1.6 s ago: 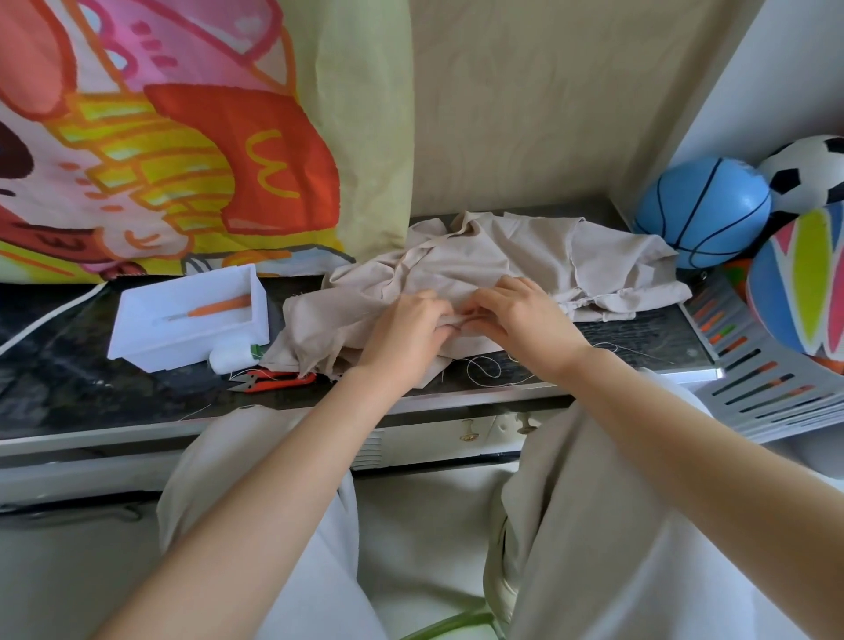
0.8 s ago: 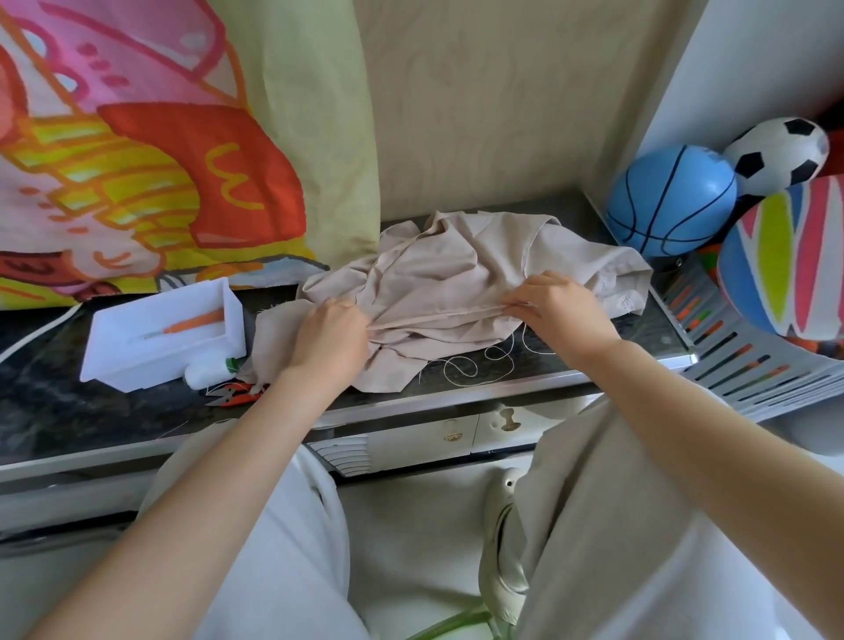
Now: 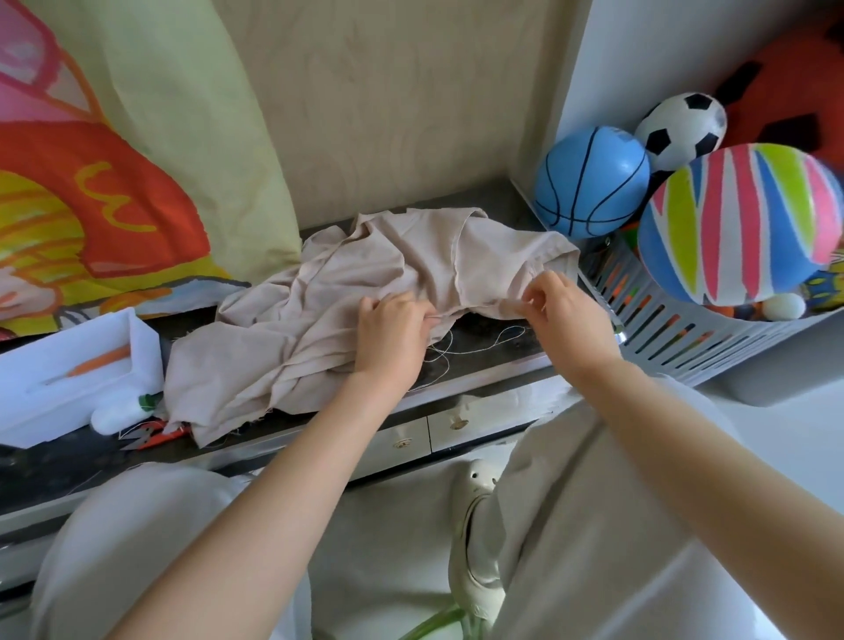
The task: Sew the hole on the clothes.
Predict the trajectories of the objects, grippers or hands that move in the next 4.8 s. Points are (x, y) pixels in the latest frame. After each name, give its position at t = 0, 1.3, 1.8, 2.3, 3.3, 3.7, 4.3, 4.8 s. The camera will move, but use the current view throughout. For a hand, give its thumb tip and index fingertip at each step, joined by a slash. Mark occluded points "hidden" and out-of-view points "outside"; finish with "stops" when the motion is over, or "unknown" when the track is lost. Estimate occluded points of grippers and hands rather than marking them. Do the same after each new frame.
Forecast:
needle with white thread: (455, 348) (455, 348) (439, 326) (443, 336) (446, 344) (445, 343) (444, 337) (444, 334)
left hand: (435, 305)/(434, 309) (431, 308)/(429, 316) (433, 314)/(423, 312) (418, 302)/(421, 306) (447, 307)/(438, 306) (434, 302)/(431, 307) (423, 297)/(421, 302) (430, 304)/(423, 310)
right hand: (520, 296)/(528, 293) (497, 292)/(490, 286) (458, 316)/(440, 254) (460, 291)/(458, 290) (460, 295)/(462, 296) (476, 289)/(458, 262) (453, 308)/(458, 312) (454, 310)/(459, 312)

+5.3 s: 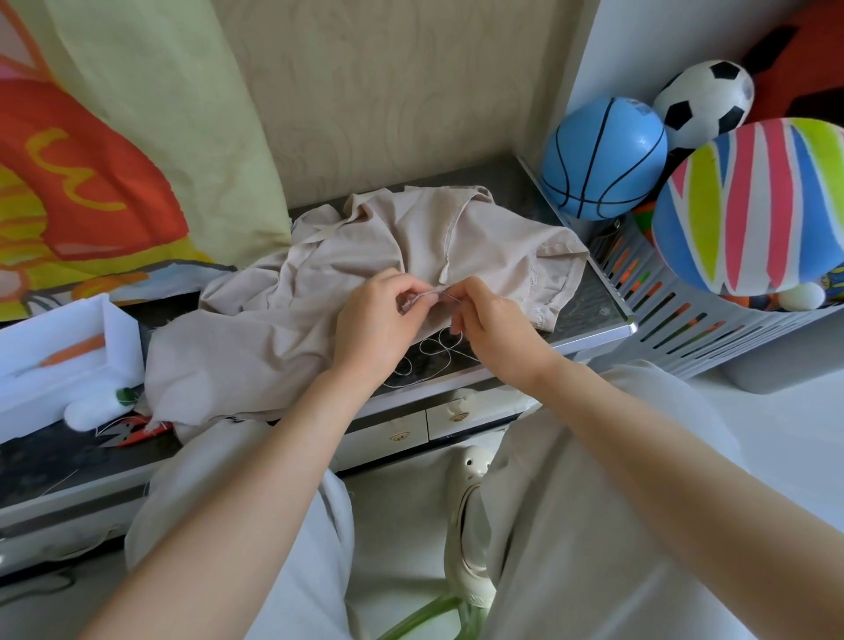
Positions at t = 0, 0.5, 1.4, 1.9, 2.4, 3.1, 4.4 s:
beige garment: (361, 274) (361, 276) (359, 278) (361, 278) (358, 282) (355, 280) (321, 352)
needle with white thread: (442, 321) (441, 321) (446, 322) (455, 317) (489, 289) (605, 281) (694, 309)
left hand: (433, 291)/(433, 291) (431, 299)/(435, 295) (436, 300)/(443, 299) (440, 312)/(442, 310) (433, 314)/(437, 311) (430, 319)/(432, 316) (533, 250)/(586, 285)
right hand: (466, 304)/(445, 298) (446, 299)/(447, 302) (449, 288)/(437, 305) (463, 281)/(462, 294) (528, 254)/(518, 262) (588, 347)/(599, 324) (751, 258)/(718, 266)

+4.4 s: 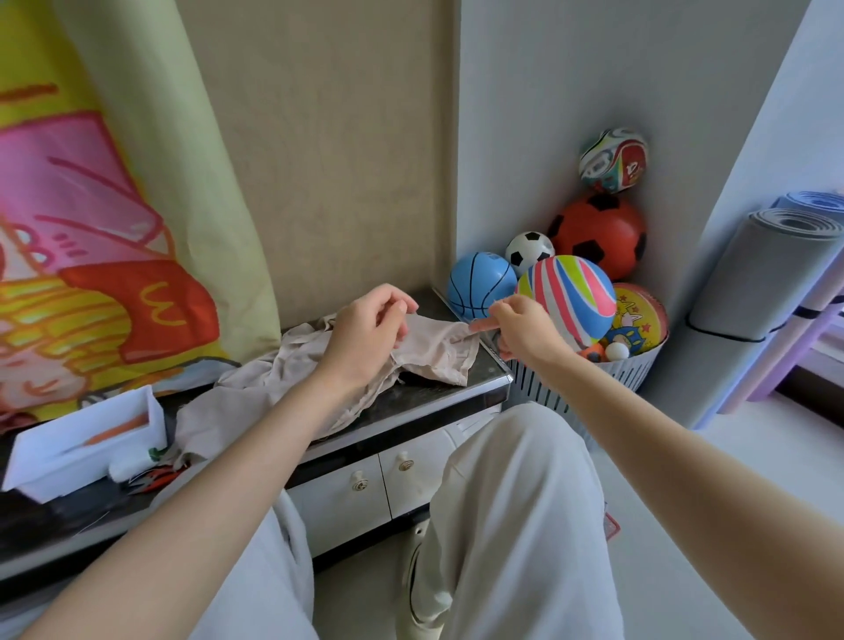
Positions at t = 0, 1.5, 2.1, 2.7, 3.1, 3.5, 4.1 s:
beige garment: (306, 367) (319, 376) (319, 376) (320, 357) (324, 351) stops
needle with white thread: (464, 321) (464, 298) (461, 349) (429, 343) (409, 380) (399, 385) (398, 387)
left hand: (395, 303)/(415, 312) (423, 382)/(437, 390) (420, 416)/(437, 395) (395, 382)/(377, 363) (383, 373)/(380, 372) (378, 382)/(375, 381) (374, 386)/(375, 387)
right hand: (494, 304)/(486, 310) (468, 305)/(459, 311) (468, 342)/(459, 350) (445, 335)/(448, 330) (409, 340)/(399, 344) (401, 350)/(396, 354) (401, 354)/(395, 359)

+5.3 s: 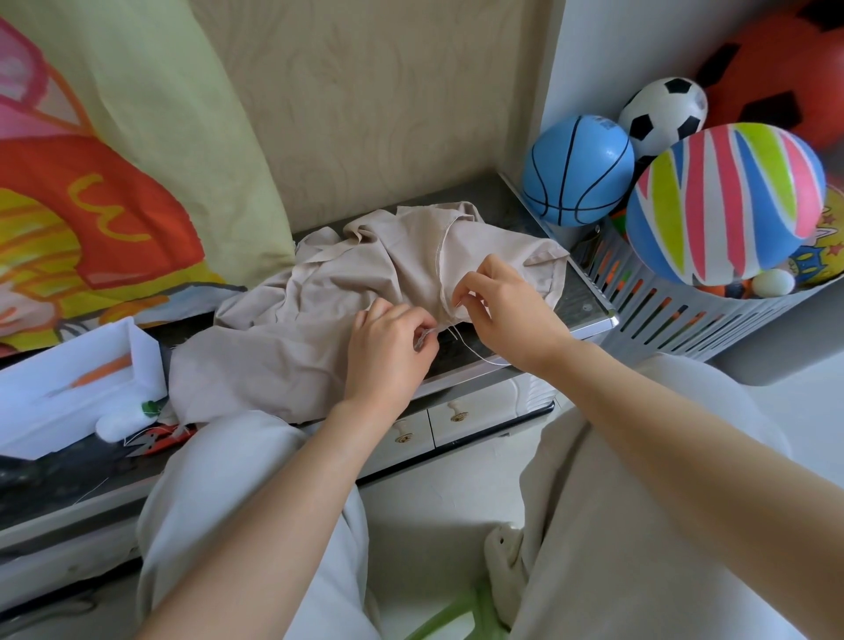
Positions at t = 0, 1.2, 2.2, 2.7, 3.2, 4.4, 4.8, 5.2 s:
needle with white thread: (459, 338) (456, 340) (456, 346) (454, 349) (456, 345) (464, 360) (479, 388) (471, 423)
left hand: (424, 336)/(429, 334) (437, 342)/(440, 338) (444, 340)/(446, 339) (443, 339)/(443, 338) (434, 333)/(434, 333) (426, 324)/(423, 325) (449, 360)/(442, 376) (457, 365)/(465, 371)
right hand: (468, 293)/(457, 299) (463, 314)/(457, 327) (455, 314)/(458, 304) (455, 322)/(448, 324) (466, 298)/(456, 288) (479, 383)/(471, 383) (497, 406)/(487, 407) (512, 478)/(493, 480)

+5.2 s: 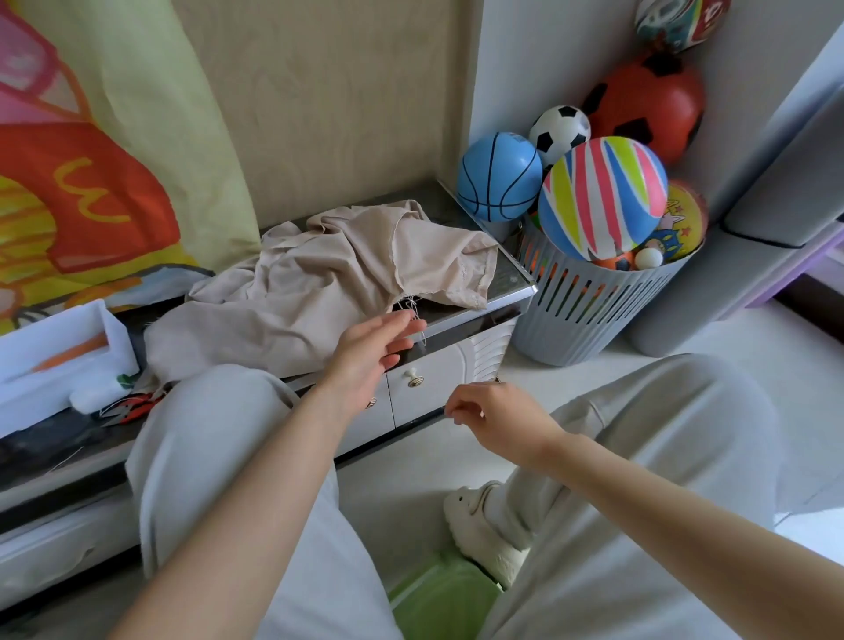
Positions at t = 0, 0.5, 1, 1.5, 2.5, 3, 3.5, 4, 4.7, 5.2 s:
needle with white thread: (425, 362) (432, 392) (437, 381) (448, 383) (436, 373) (447, 377) (439, 354) (433, 295) (399, 292) (407, 297)
left hand: (410, 313)/(417, 316) (404, 322)/(416, 320) (451, 416)/(466, 425) (398, 347)/(403, 353) (441, 408)/(447, 418) (415, 332)/(386, 306) (380, 290)/(381, 292) (368, 279)/(381, 278) (364, 283)/(376, 284) (360, 291)/(373, 294)
right hand: (460, 406)/(445, 411) (488, 436)/(471, 447) (456, 376)/(448, 381) (461, 401)/(456, 409) (435, 354)/(428, 357) (452, 371)/(443, 376) (444, 332)/(442, 343) (432, 264)/(432, 263) (389, 271)/(389, 274) (386, 286)/(388, 291)

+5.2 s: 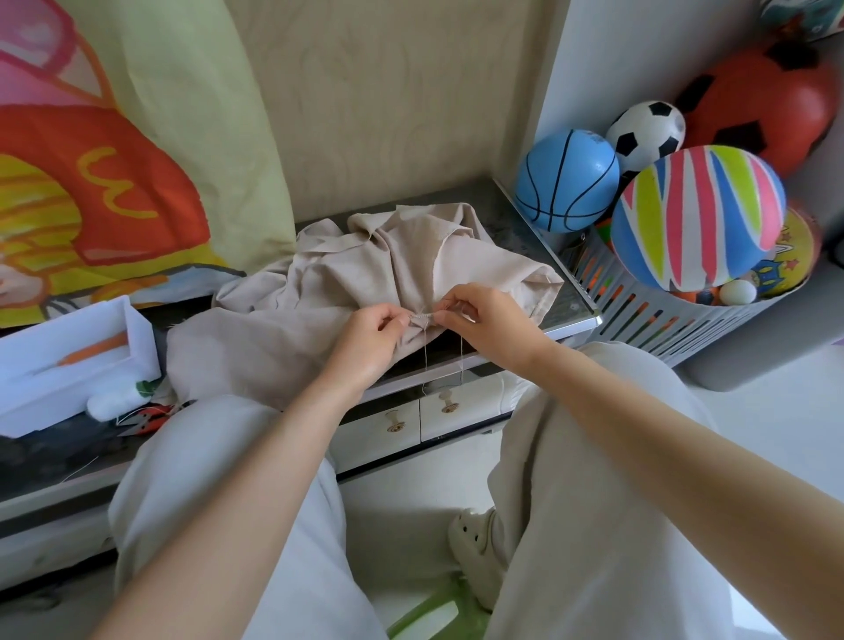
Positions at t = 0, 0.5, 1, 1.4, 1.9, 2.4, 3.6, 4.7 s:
needle with white thread: (455, 327) (455, 330) (444, 333) (430, 329) (427, 329) (424, 330) (423, 315) (430, 340)
left hand: (401, 313)/(416, 318) (419, 320)/(421, 328) (407, 309)/(413, 315) (404, 310)/(406, 314) (404, 313)/(406, 316) (412, 318)/(413, 317) (413, 316)/(418, 317) (423, 328)/(427, 332)
right hand: (432, 312)/(434, 317) (435, 312)/(437, 305) (451, 314)/(435, 326) (451, 324)/(432, 341) (446, 326)/(427, 342) (442, 324)/(426, 335) (437, 326)/(426, 337) (424, 323)/(415, 318)

